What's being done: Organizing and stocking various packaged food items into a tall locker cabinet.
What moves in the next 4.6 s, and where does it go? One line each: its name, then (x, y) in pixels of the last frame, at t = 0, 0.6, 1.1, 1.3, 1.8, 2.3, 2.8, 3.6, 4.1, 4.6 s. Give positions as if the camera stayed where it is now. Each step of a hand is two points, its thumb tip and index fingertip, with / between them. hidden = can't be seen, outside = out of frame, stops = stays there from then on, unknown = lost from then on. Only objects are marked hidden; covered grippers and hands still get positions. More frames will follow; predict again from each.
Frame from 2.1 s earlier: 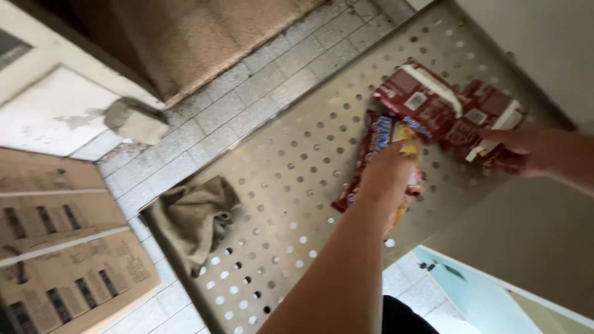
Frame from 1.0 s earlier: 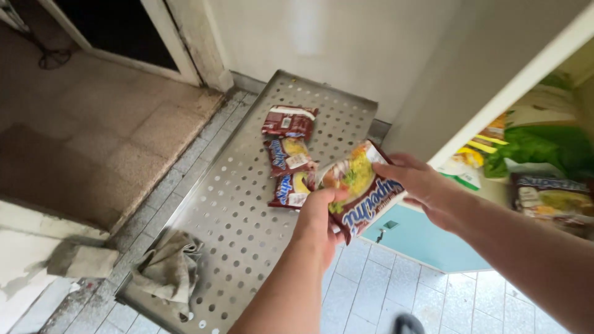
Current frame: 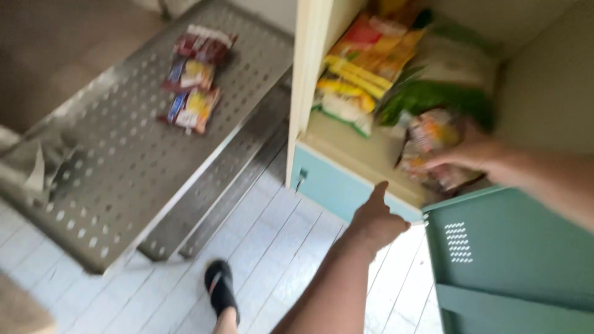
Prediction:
maroon Supermi noodle packet: (436, 144) (430, 147) (426, 150) (433, 154) (428, 161) (449, 147) (462, 142) (442, 157) stops
left hand: (400, 229)/(383, 184) (372, 230)/(369, 194) (369, 229)/(364, 200) (366, 233)/(363, 206) (384, 209)/(383, 182) (369, 189)/(366, 175) (385, 186)/(380, 179) (355, 192)/(354, 188) (189, 163)/(204, 161) (125, 84)/(145, 90)
right hand: (428, 170)/(440, 132) (441, 181)/(444, 112) (430, 182)/(390, 154) (440, 172)/(404, 150) (418, 176)/(401, 151) (416, 180)/(406, 163) (417, 180)/(399, 160) (368, 202)/(351, 179) (243, 163)/(244, 146) (183, 60)/(192, 61)

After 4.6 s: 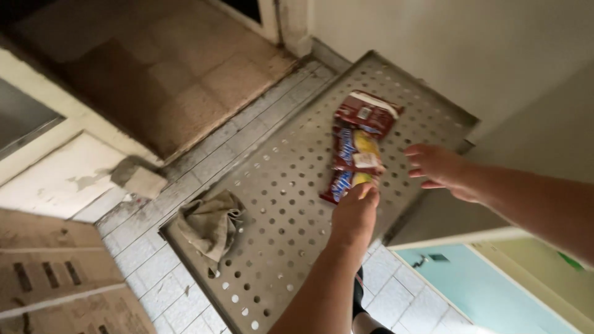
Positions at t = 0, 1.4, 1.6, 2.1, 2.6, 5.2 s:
maroon Supermi noodle packet: (369, 113) (354, 126) (383, 151) (573, 284) outside outside
left hand: (375, 194)/(376, 191) (354, 93)/(349, 111) (377, 157)/(382, 156) outside outside outside
right hand: (415, 160)/(408, 153) (363, 159)/(349, 155) (402, 228)/(389, 214) outside outside outside

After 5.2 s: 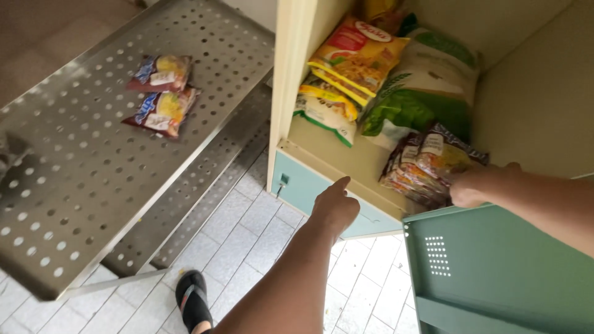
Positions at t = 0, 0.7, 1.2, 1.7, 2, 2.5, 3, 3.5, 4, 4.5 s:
maroon Supermi noodle packet: (161, 73) (161, 73) (161, 73) (151, 82) (158, 90) (157, 88) (241, 182) (358, 174) (376, 167) (371, 168)
left hand: (347, 208)/(346, 182) (262, 207)/(274, 182) (83, 141)/(114, 128) (71, 74)/(90, 72) (96, 74)/(114, 79) (88, 85)/(103, 88) (192, 164)/(196, 178) (341, 183)/(341, 167) (365, 185)/(364, 172) (349, 190)/(339, 173)
right hand: (499, 190)/(477, 184) (352, 194)/(362, 199) (137, 139)/(155, 137) (123, 55)/(150, 68) (136, 76)/(161, 86) (128, 67)/(137, 70) (242, 172)/(237, 178) (373, 192)/(368, 195) (377, 183)/(371, 185) (363, 191)/(359, 185)

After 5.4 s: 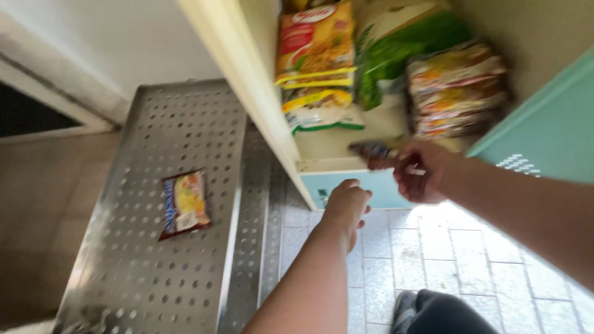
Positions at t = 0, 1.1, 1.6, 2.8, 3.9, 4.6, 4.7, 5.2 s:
maroon Supermi noodle packet: (379, 154) (374, 162) (373, 151) (368, 132) (381, 129) (377, 120) (376, 121) (377, 125)
left hand: (369, 195)/(354, 185) (365, 176)/(351, 165) (365, 164)/(357, 155) (349, 140)/(346, 131) (358, 135)/(343, 121) (374, 139)/(366, 136) (374, 136)/(369, 137) (364, 146)/(349, 133)
right hand: (403, 155)/(405, 163) (395, 153)/(402, 164) (407, 111)/(419, 93) (454, 73)/(451, 54) (447, 77)/(453, 55) (448, 82)/(455, 59) (449, 84)/(454, 57) (459, 88)/(458, 59)

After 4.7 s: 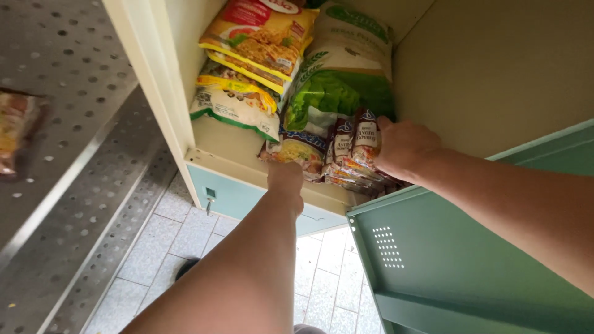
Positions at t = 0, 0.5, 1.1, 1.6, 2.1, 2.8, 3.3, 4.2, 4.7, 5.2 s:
maroon Supermi noodle packet: (16, 128) (16, 128) (16, 128) (16, 128) outside outside outside (333, 198) (334, 150) (335, 141)
left hand: (291, 169)/(286, 168) (277, 179)/(267, 156) (111, 188)/(120, 164) outside outside outside (38, 232)/(60, 229) (309, 199)/(268, 174) (306, 171)/(304, 142) (318, 163)/(308, 138)
right hand: (373, 152)/(385, 130) (381, 160)/(388, 133) (201, 190)/(201, 168) outside outside outside (62, 249)/(136, 203) (348, 185)/(345, 203) (348, 159)/(347, 170) (350, 159)/(343, 160)

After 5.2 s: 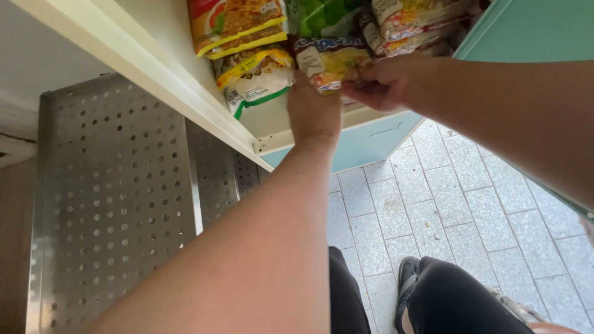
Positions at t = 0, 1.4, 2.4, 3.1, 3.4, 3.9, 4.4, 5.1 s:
maroon Supermi noodle packet: (422, 13) (333, 58) (346, 54) (335, 62) (335, 55) (344, 48) (338, 52) (339, 53)
maroon Supermi noodle packet: (332, 63) (364, 80) stops
left hand: (332, 95)/(307, 78) (319, 96)/(297, 58) (345, 100)/(336, 45) (330, 83)/(312, 51) (339, 68)/(294, 45) (342, 81)/(323, 71) (327, 84)/(311, 81) (321, 104)/(314, 112)
right hand: (361, 69)/(355, 74) (369, 78)/(342, 41) (395, 61)/(388, 33) (404, 84)/(391, 43) (401, 83)/(380, 47) (419, 68)/(381, 51) (419, 70)/(380, 44) (412, 59)/(406, 46)

